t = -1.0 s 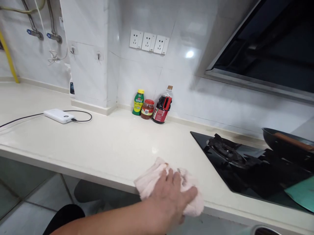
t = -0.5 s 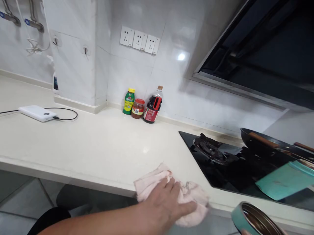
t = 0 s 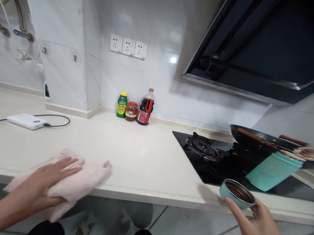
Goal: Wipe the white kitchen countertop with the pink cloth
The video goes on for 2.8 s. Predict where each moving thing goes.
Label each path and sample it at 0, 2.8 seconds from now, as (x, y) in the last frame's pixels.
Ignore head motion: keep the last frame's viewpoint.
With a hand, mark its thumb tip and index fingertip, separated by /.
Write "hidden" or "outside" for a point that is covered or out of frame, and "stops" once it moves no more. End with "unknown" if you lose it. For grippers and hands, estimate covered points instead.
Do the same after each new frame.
pink cloth: (66, 181) (247, 198)
left hand: (65, 189)/(78, 169) (105, 172)/(108, 162)

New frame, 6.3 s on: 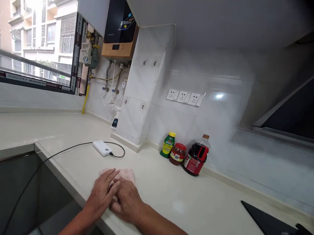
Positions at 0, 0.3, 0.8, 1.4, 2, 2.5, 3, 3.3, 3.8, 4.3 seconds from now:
pink cloth: (120, 178) (159, 175) outside (200, 208) (133, 210) outside (142, 228) (125, 218) outside outside
left hand: (117, 184)/(119, 172) (120, 184)/(121, 181) (123, 190)/(123, 185) (124, 186)/(125, 178) (121, 184)/(123, 181) (125, 190)/(125, 184) (126, 191)/(126, 185) (123, 185)/(123, 183) (124, 193)/(124, 186) (122, 197)/(123, 187)
right hand: (111, 199)/(110, 189) (154, 179)/(156, 174) outside (182, 194)/(188, 194) (130, 225)/(127, 208) outside outside outside/(116, 229) outside outside

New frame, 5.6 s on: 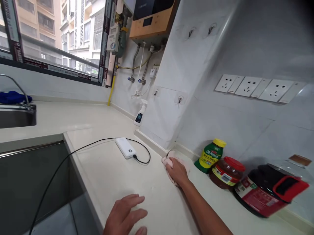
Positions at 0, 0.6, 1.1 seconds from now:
pink cloth: (174, 166) (135, 181) (103, 171)
left hand: (138, 229)/(141, 216) (111, 233)/(122, 219) outside
right hand: (165, 161)/(169, 157) (131, 193)/(130, 179) (93, 173)/(96, 161)

